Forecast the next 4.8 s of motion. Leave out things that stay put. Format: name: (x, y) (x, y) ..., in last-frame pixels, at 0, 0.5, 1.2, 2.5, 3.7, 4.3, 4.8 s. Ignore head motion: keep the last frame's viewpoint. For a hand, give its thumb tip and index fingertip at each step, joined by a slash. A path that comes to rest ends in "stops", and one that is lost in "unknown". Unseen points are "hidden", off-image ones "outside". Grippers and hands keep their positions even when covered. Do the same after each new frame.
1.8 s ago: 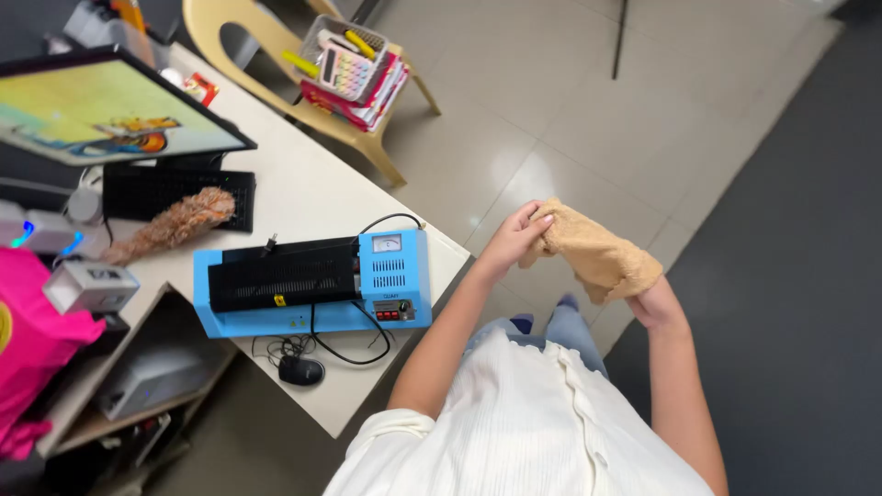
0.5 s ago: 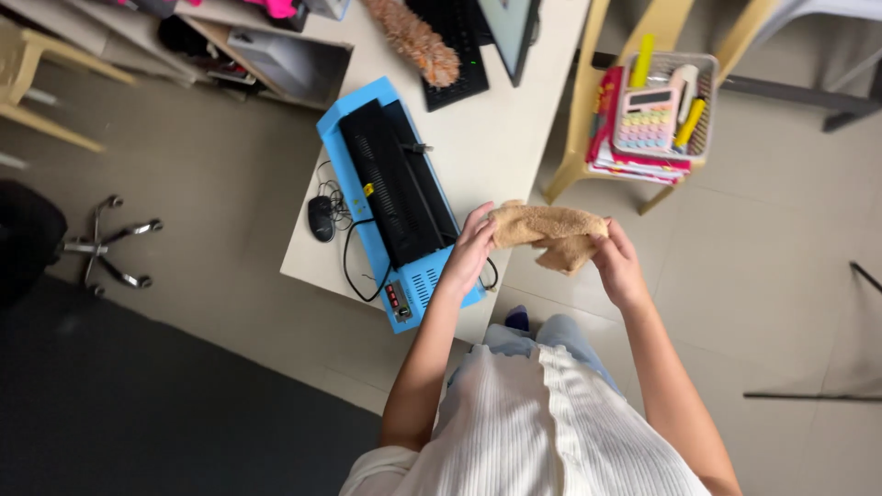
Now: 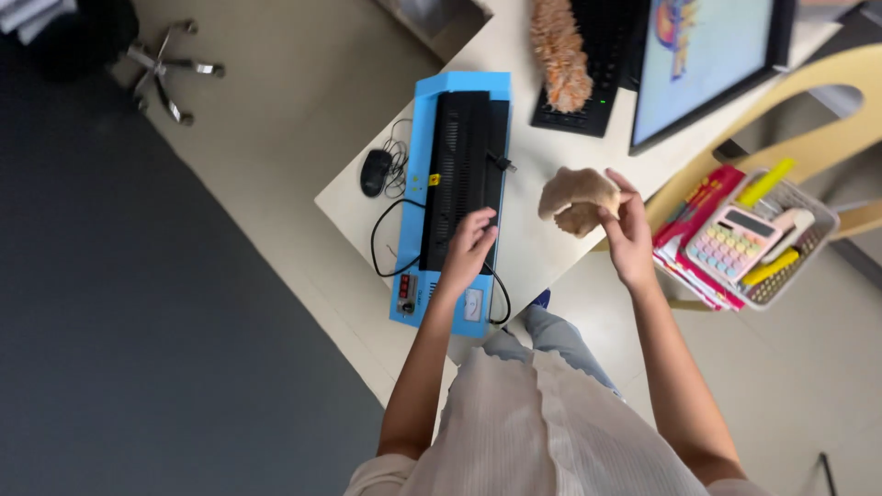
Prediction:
tan cloth: (579, 200) (585, 154) stops
black vented laminator cover: (459, 179) (482, 166) (445, 158) (448, 121) (470, 132) (476, 144) (474, 143)
black power cord with plug: (376, 245) (376, 245) (376, 245) (606, 178) (550, 163) stops
left hand: (497, 231)/(491, 211) (507, 237)/(462, 192) (461, 227)/(425, 195) (424, 174)/(413, 145) (475, 188)/(444, 156) (453, 177)/(440, 160) (451, 178)/(435, 159)
right hand: (605, 208)/(604, 189) (541, 204)/(536, 176) (497, 157)/(510, 136) (599, 172)/(613, 168) (469, 172)/(487, 149) (474, 170)/(492, 141) (477, 169)/(490, 138)

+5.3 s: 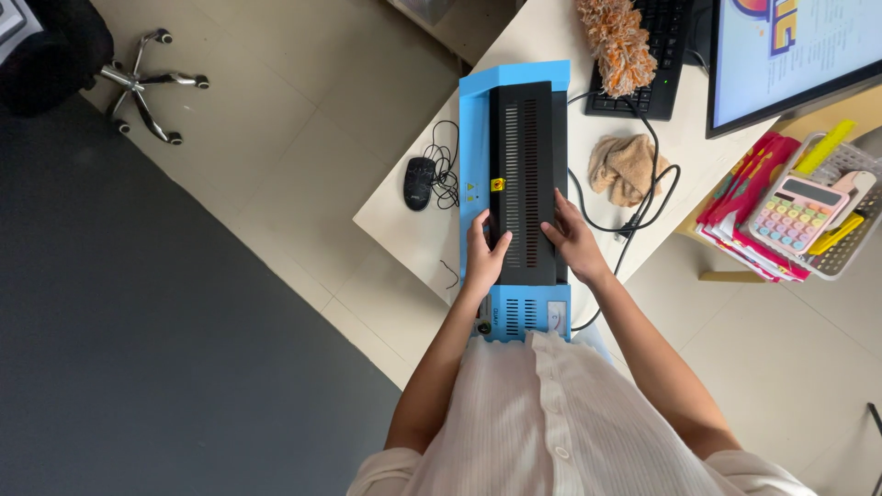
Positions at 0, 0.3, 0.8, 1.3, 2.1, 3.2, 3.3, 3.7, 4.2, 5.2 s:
black vented laminator cover: (524, 183) (524, 180) (526, 175) (529, 173) (527, 173) (531, 165) (531, 163) (564, 152) (571, 159) (551, 180)
left hand: (510, 232)/(487, 210) (510, 230)/(489, 206) (510, 228)/(489, 203) (513, 227)/(491, 201) (510, 228)/(490, 202) (511, 219)/(491, 195) (512, 219)/(490, 193) (522, 234)/(521, 201) (518, 232)/(527, 216) (514, 225)/(585, 222)
right hand: (542, 225)/(552, 188) (543, 223)/(554, 186) (545, 220)/(557, 183) (547, 220)/(559, 183) (544, 220)/(560, 183) (547, 212)/(565, 177) (536, 222)/(561, 186) (528, 236)/(592, 193) (544, 243)/(597, 201) (550, 252)/(622, 260)

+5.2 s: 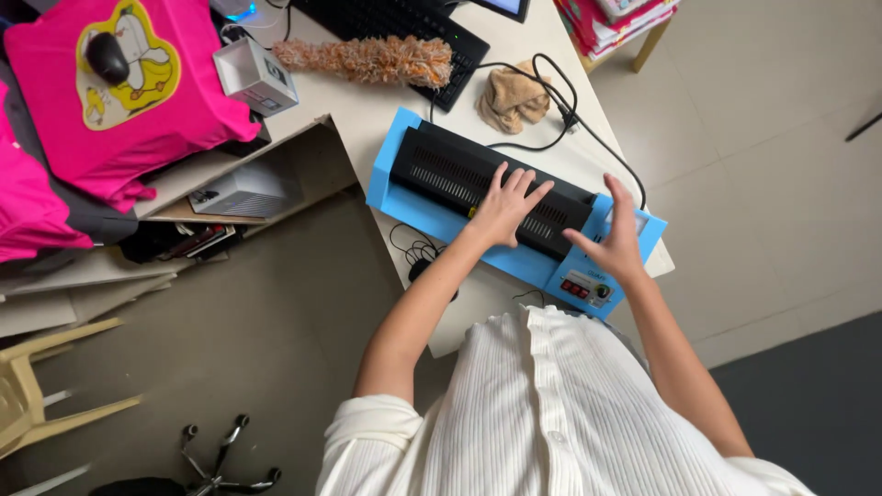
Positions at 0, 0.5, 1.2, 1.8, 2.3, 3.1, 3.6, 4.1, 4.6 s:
black vented laminator cover: (492, 189) (491, 188) (489, 187) (492, 188) (491, 187) (496, 184) (490, 191) (492, 193) (497, 206)
left hand: (512, 243)/(551, 181) (513, 242)/(553, 183) (512, 238)/(555, 179) (481, 229)/(521, 163) (485, 235)/(523, 167) (491, 230)/(524, 163) (539, 260)/(566, 191) (543, 258)/(572, 193) (470, 223)/(433, 158)
right hand: (562, 236)/(611, 174) (552, 262)/(580, 196) (550, 263)/(576, 193) (538, 258)/(559, 183) (537, 257)/(558, 182) (540, 250)/(553, 184) (582, 212)/(576, 197) (577, 204)/(575, 198) (470, 238)/(466, 168)

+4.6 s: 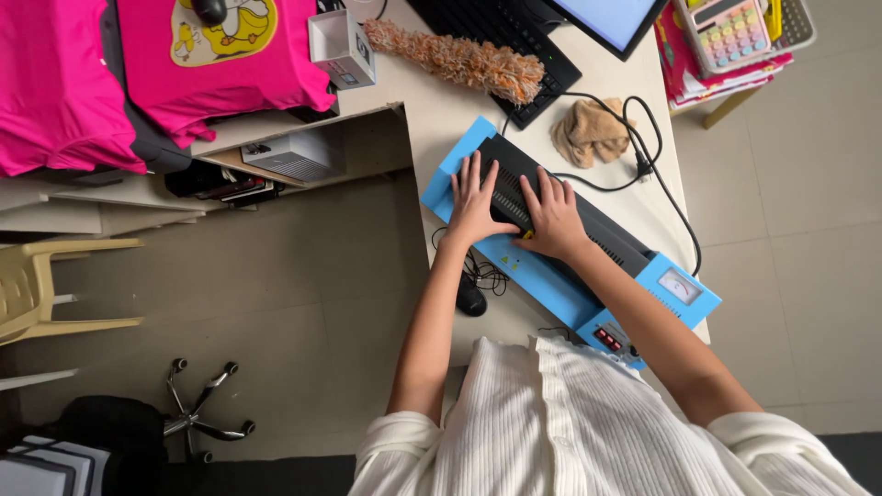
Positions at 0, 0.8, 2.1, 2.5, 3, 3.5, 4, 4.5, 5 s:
black vented laminator cover: (551, 218) (567, 225) (562, 195) (538, 216) stops
black wired mouse: (469, 295) (469, 295) (469, 295) (474, 282) (456, 282) (456, 299) (434, 319) (427, 292) (421, 282)
left hand: (515, 230)/(496, 160) (515, 234)/(485, 159) (540, 236)/(526, 187) (474, 253)/(460, 232) (475, 278)/(443, 249) (486, 299)/(454, 259) (471, 324)/(454, 262) (453, 293)/(462, 259) (441, 284)/(447, 257)
right hand: (512, 244)/(526, 176) (499, 222)/(507, 155) (541, 216)/(568, 175) (541, 213)/(564, 174) (536, 218)/(556, 182) (486, 305)/(473, 279) (481, 288)/(453, 262) (495, 252)/(495, 248) (479, 278)/(489, 232)

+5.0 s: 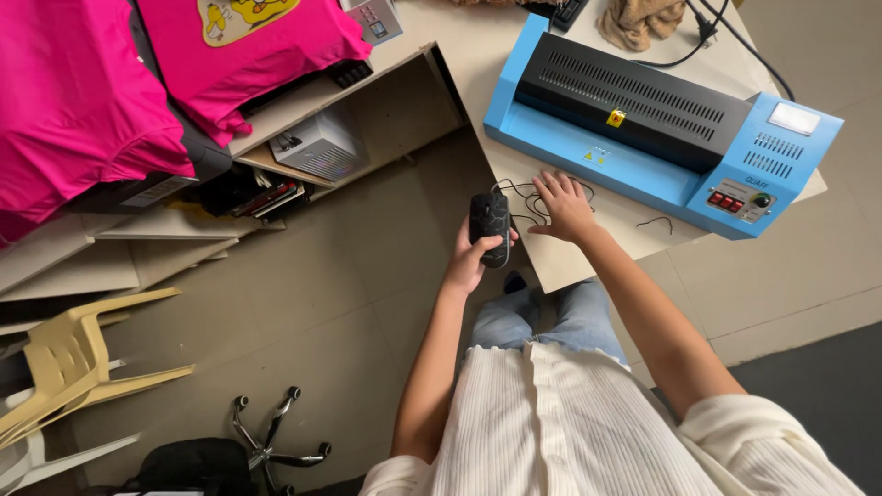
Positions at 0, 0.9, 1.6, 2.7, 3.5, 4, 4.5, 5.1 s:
black wired mouse: (489, 229) (531, 220) (539, 226) (533, 261) stops
left hand: (499, 239)/(498, 210) (537, 232)/(522, 202) (544, 224)/(533, 200) (546, 205)/(559, 210) (496, 197)/(507, 168) (553, 205)/(576, 204) (464, 194)/(487, 180) (525, 195)/(540, 194)
right hand: (531, 231)/(533, 180) (651, 232)/(669, 189) (703, 130)/(705, 121) (561, 196)/(534, 175) (554, 224)/(555, 212) (561, 173)/(568, 161) (519, 191)/(531, 185) (549, 184)/(554, 170)

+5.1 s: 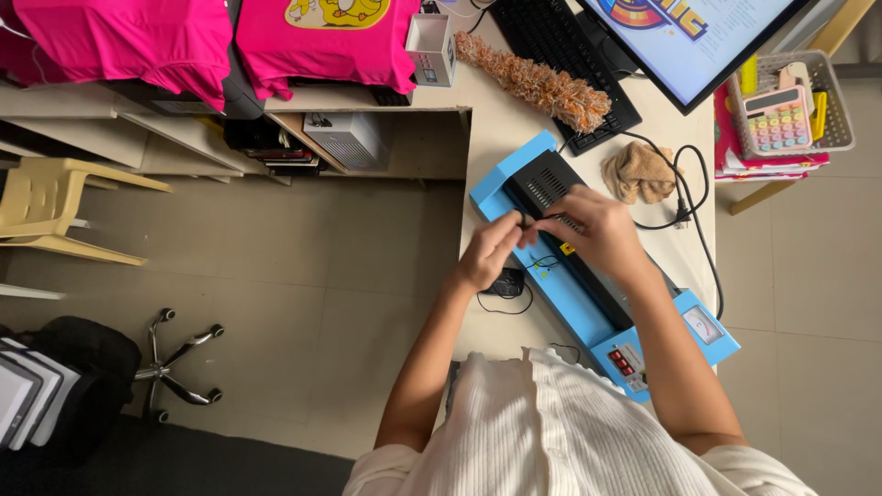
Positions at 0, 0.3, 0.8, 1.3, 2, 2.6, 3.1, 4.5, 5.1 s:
left hand: (519, 227)/(530, 233) (503, 221)/(511, 240) (497, 219)/(502, 216) (494, 228)/(504, 251) (514, 232)/(520, 242) (479, 213)/(487, 240) (473, 205)/(484, 211) (512, 241)/(512, 268) (489, 226)/(492, 232)
right hand: (541, 224)/(549, 217) (533, 208)/(540, 214) (506, 254)/(511, 244) (527, 219)/(534, 217) (530, 232)/(529, 228) (506, 218)/(511, 220) (496, 250)/(504, 244) (521, 232)/(533, 225) (508, 267)/(512, 263)

